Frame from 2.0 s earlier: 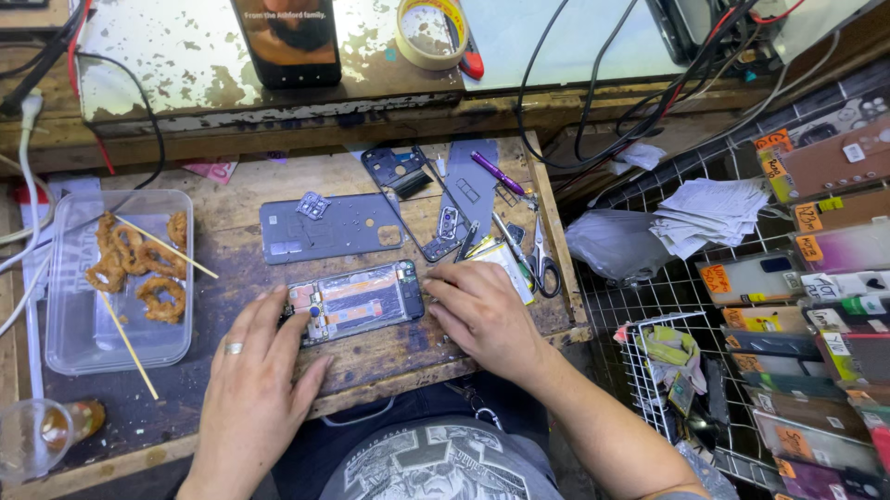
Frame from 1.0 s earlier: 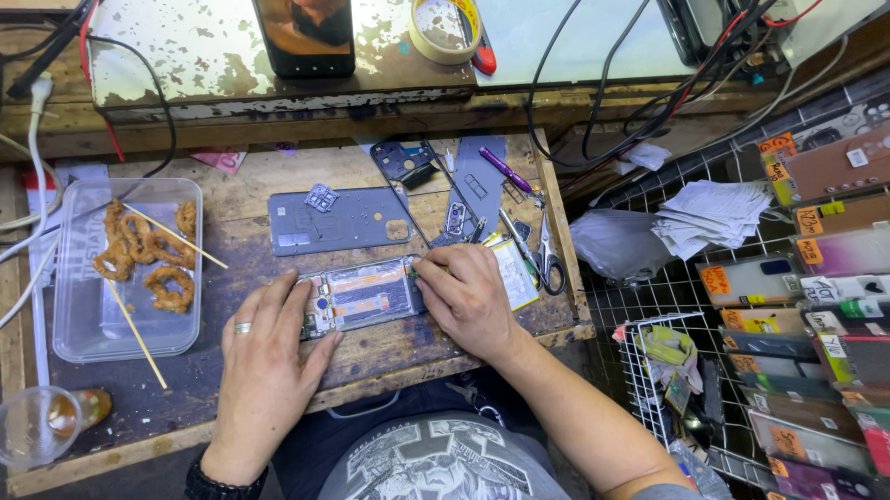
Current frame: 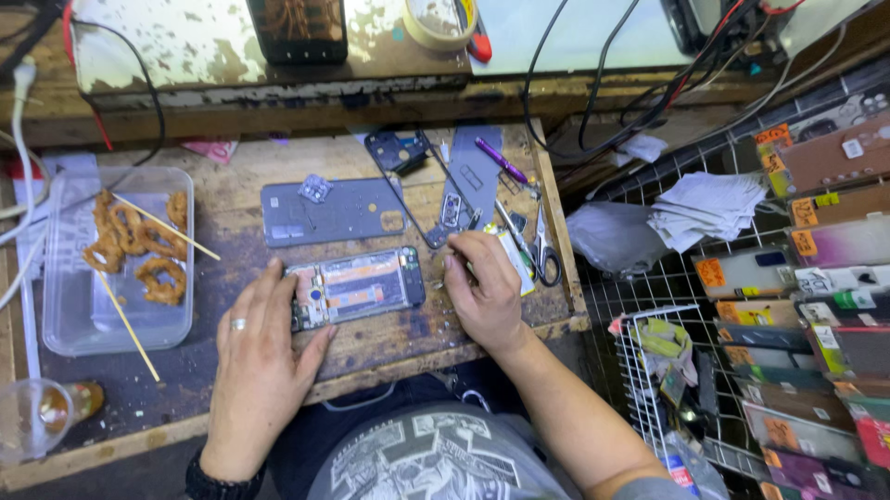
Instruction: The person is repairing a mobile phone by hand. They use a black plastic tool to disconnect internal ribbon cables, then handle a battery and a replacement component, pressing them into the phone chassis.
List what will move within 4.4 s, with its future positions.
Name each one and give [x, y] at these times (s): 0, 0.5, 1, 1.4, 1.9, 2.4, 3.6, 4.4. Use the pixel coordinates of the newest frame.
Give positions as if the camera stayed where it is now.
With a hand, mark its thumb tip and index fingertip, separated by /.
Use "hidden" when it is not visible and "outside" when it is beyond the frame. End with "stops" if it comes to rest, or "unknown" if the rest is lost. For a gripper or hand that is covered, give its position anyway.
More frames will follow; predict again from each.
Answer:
opened phone chassis: [357, 287] [355, 286] [355, 289] [357, 293] [343, 294] [338, 302] [339, 290] [338, 292]
green phone motherboard: [298, 300] [291, 295] [291, 297] [296, 311] [299, 315] [294, 311] [316, 254] [316, 257]
left hand: [328, 331]/[289, 277] [328, 330]/[312, 280] [327, 333]/[311, 282] [327, 339]/[283, 273] [324, 345]/[281, 274] [318, 350]/[275, 277] [333, 305]/[312, 247] [330, 306]/[312, 246]
right hand: [449, 258]/[454, 238] [444, 254]/[445, 234] [443, 256]/[443, 238] [436, 261]/[436, 241] [364, 340]/[338, 303] [365, 342]/[326, 292] [374, 281]/[366, 258] [355, 281]/[346, 261]

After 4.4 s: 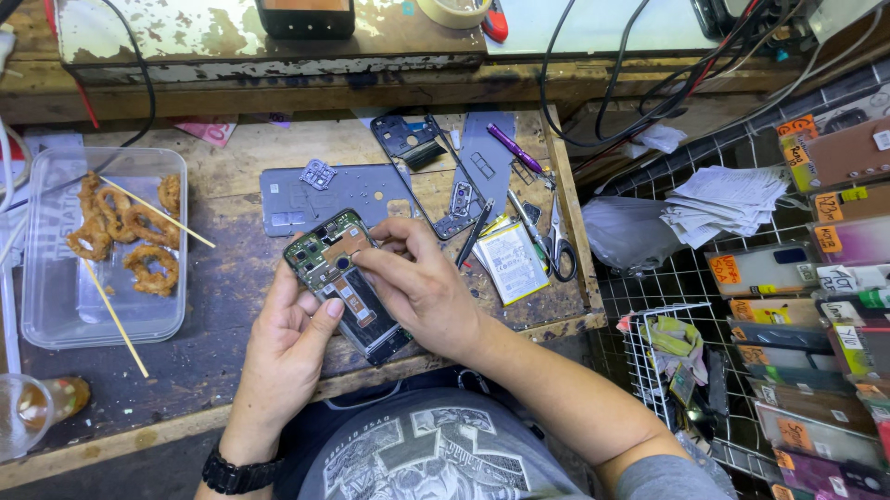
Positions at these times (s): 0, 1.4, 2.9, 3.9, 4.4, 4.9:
opened phone chassis: [349, 287] [347, 293] [348, 291] [334, 291] [316, 300] [285, 291]
green phone motherboard: [327, 250] [331, 252] [335, 252] [320, 253] [281, 267] [269, 244]
left hand: [340, 302]/[321, 238] [349, 313]/[329, 242] [347, 311]/[334, 245] [329, 290]/[322, 252] [297, 307]/[278, 269] [269, 285]/[242, 221]
right hand: [366, 276]/[358, 255] [355, 304]/[341, 281] [368, 325]/[357, 308] [371, 336]/[355, 315] [396, 247]/[391, 220] [510, 254]/[507, 234]

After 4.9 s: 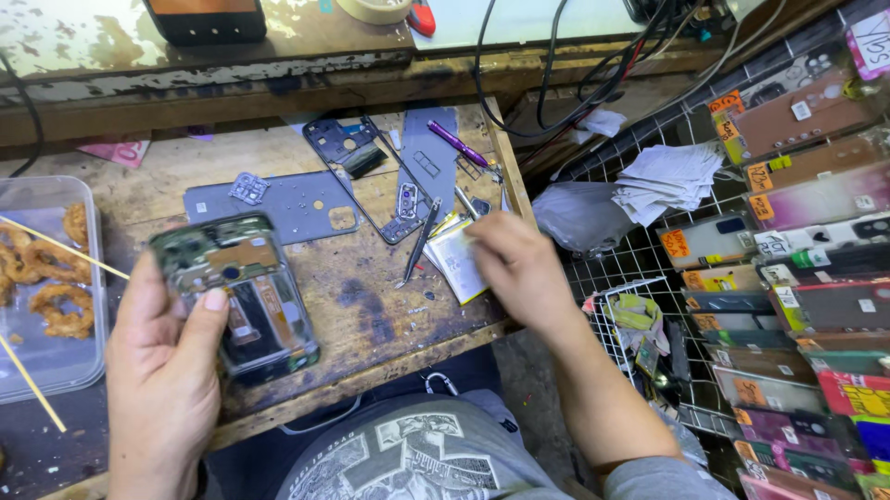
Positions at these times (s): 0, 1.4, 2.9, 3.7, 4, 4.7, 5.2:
opened phone chassis: [239, 300] [319, 316] stops
green phone motherboard: [218, 253] [343, 268] stops
black curved tweezers: [420, 242] [393, 277] [388, 286] [378, 310] [373, 302] stops
left hand: [221, 295]/[188, 231] [314, 288]/[305, 247] stops
right hand: [473, 249]/[469, 230] [415, 299]/[389, 265] [409, 302]/[388, 275] [364, 335]/[342, 305] [357, 324]/[340, 299] [357, 320]/[338, 290] [350, 324]/[328, 305]

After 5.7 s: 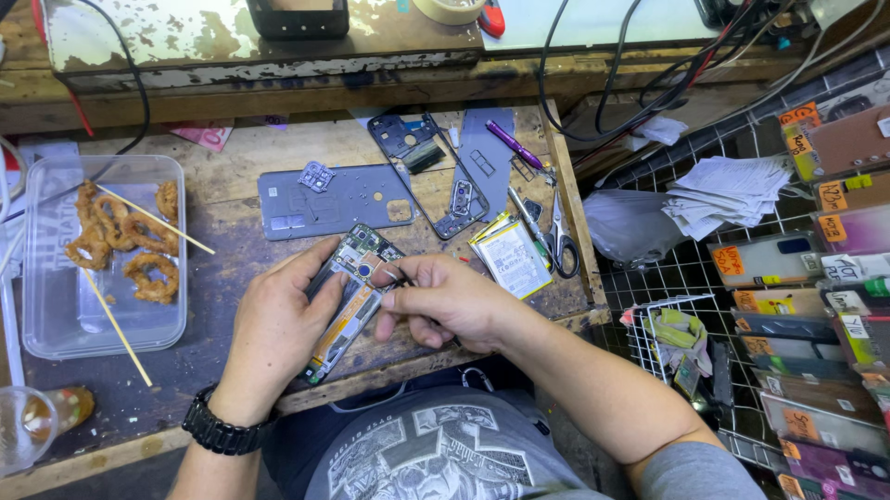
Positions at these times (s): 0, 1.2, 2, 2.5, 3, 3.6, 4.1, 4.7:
opened phone chassis: [345, 304] [342, 301] [345, 300] [346, 300] [346, 300] [345, 302] [346, 303] [367, 299]
green phone motherboard: [367, 257] [363, 254] [363, 254] [365, 254] [364, 254] [364, 256] [366, 256] [398, 276]
black curved tweezers: [402, 282] [444, 306] [431, 269] [421, 267] [417, 262] [427, 263] [434, 255] [449, 281]
left hand: [342, 276]/[338, 238] [366, 274]/[335, 245] [363, 284]/[335, 241] [362, 285]/[335, 243] [361, 289]/[332, 243] [361, 289]/[334, 242] [363, 293]/[335, 242] [383, 305]/[375, 248]
right hand: [385, 299]/[367, 284] [427, 318]/[421, 291] [439, 285]/[428, 255] [434, 283]/[421, 254] [438, 287]/[415, 247] [443, 276]/[424, 247] [451, 268]/[434, 240] [464, 294]/[445, 269]

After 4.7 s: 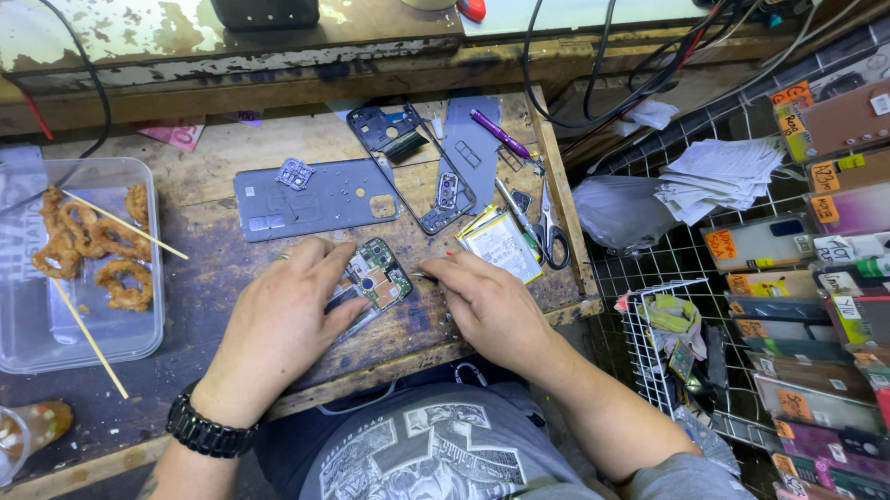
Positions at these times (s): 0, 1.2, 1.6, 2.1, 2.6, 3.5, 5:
green phone motherboard: [377, 274] [385, 280] [384, 282] [383, 283] [385, 286] [382, 287] [359, 296]
black curved tweezers: [430, 276] [425, 280] [423, 280] [422, 282] [441, 290] [431, 298] [452, 306]
left hand: [362, 304]/[351, 246] [376, 328]/[366, 270] [376, 329]/[360, 269] [382, 337]/[351, 254] [391, 323]/[362, 251] [393, 321]/[363, 252] [383, 334]/[345, 255]
right hand: [446, 290]/[425, 265] [438, 300]/[422, 273] [440, 299]/[422, 274] [436, 302]/[419, 275] [440, 302]/[434, 270] [411, 305]/[412, 294] [441, 308]/[433, 280]

